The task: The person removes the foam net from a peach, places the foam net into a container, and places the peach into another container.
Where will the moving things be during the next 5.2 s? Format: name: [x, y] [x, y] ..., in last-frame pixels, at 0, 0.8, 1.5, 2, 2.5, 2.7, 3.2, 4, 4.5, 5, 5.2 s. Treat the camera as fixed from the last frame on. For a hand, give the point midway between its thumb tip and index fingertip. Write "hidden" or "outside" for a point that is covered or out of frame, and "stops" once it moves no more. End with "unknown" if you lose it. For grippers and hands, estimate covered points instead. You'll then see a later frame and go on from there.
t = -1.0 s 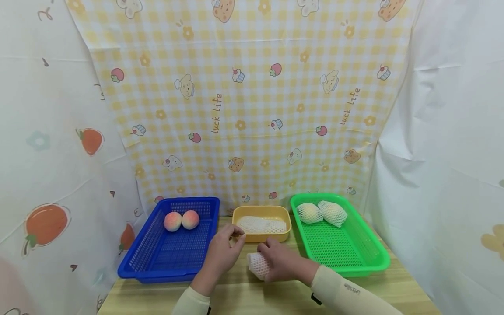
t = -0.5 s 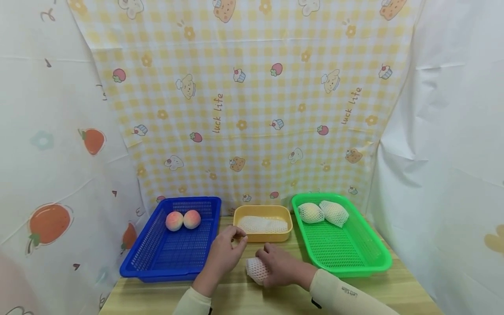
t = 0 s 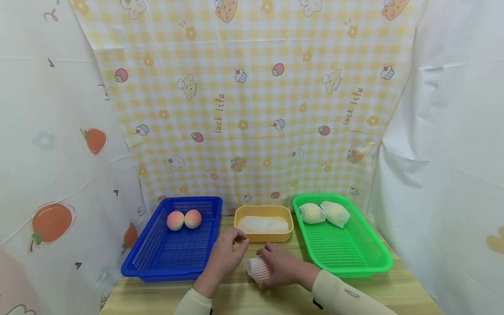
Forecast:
pink peach: [261, 270] [266, 270] [264, 269] [263, 268] [266, 254] [266, 253] [265, 253] [259, 252] [257, 250] [252, 247] [252, 246]
white foam net: [259, 270] [265, 270] [263, 269] [261, 268] [266, 254] [266, 253] [265, 253] [259, 252] [257, 250] stops
left hand: [245, 242] [246, 250] [246, 252] [245, 252] [244, 254] [246, 255] [250, 251] [253, 253] [253, 250] [250, 249] [249, 248]
right hand: [255, 274] [267, 256] [261, 272] [260, 270] [263, 257] [263, 256] [262, 256] [255, 256] [254, 254] [257, 250] [258, 251]

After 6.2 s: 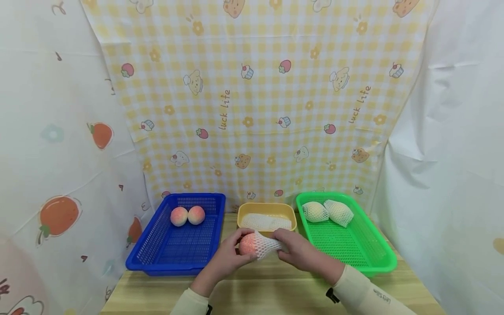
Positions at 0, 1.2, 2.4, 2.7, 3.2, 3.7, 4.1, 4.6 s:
white foam net: [266, 245] [267, 196] [267, 216] [266, 218] [267, 218] [275, 214] stops
right hand: [271, 249] [273, 197] [272, 220] [270, 225] [269, 221] [269, 211] [268, 216] [276, 231]

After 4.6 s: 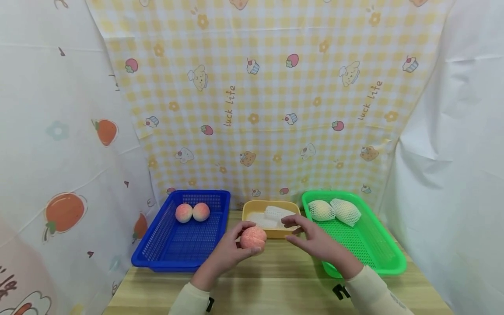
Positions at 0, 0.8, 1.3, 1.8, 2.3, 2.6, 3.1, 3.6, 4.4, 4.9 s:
pink peach: [253, 239] [240, 236] [202, 209] [184, 206] [178, 208] [178, 218] [179, 223] [180, 225] stops
left hand: [256, 238] [243, 234] [205, 206] [187, 203] [178, 206] [181, 216] [179, 225] [181, 228] [184, 222] [217, 209]
right hand: [281, 231] [277, 241] [280, 244] [282, 249] [281, 252] [282, 254] [283, 257] stops

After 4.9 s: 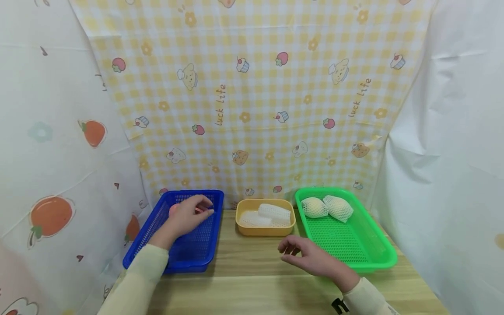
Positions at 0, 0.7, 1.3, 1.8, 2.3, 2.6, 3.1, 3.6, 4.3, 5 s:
left hand: [209, 209] [242, 251] [257, 252] [285, 252] [310, 250] [320, 248] [328, 252] [328, 253] unknown
right hand: [278, 257] [279, 257] [294, 248] [316, 240] [321, 237] [323, 235] [326, 233] [328, 230] [338, 206] [332, 207]

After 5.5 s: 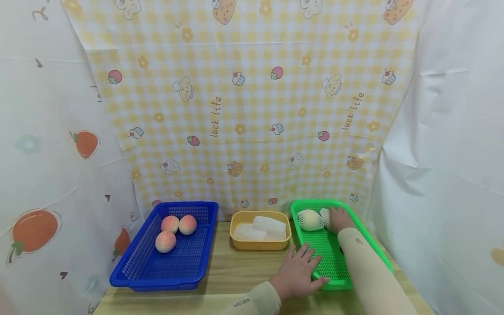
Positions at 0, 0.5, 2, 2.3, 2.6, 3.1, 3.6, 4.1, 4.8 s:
pale yellow fruit: [332, 219] [333, 218] [313, 216] [302, 224] [285, 237] [264, 254] [259, 271] [255, 282] [258, 283]
white foam net: [326, 218] [329, 218] [313, 215] [301, 223] [283, 237] [262, 254] [257, 271] [253, 282] [257, 283]
left hand: [324, 269] [324, 270] [316, 262] [283, 247] [253, 241] [235, 241] [235, 245] [237, 248] [239, 252]
right hand: [329, 217] [331, 220] [312, 218] [299, 225] [282, 240] [260, 259] [254, 274] [252, 284] [254, 280]

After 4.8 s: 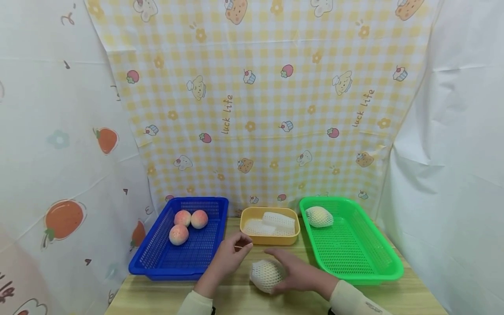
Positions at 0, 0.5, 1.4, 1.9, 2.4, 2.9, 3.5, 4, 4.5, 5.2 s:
pale yellow fruit: [268, 276] [269, 276] [268, 270] [273, 256] [271, 259] [268, 256] [265, 254] [260, 251] stops
white foam net: [267, 276] [268, 276] [267, 270] [273, 256] [269, 259] [268, 257] [267, 256] [268, 251] [270, 250] [276, 248]
left hand: [249, 245] [249, 246] [247, 247] [251, 255] [259, 255] [262, 257] [260, 257] [258, 251] stops
right hand: [264, 272] [274, 263] [264, 271] [269, 257] [265, 261] [262, 259] [261, 258] [266, 254] [268, 251] [276, 250]

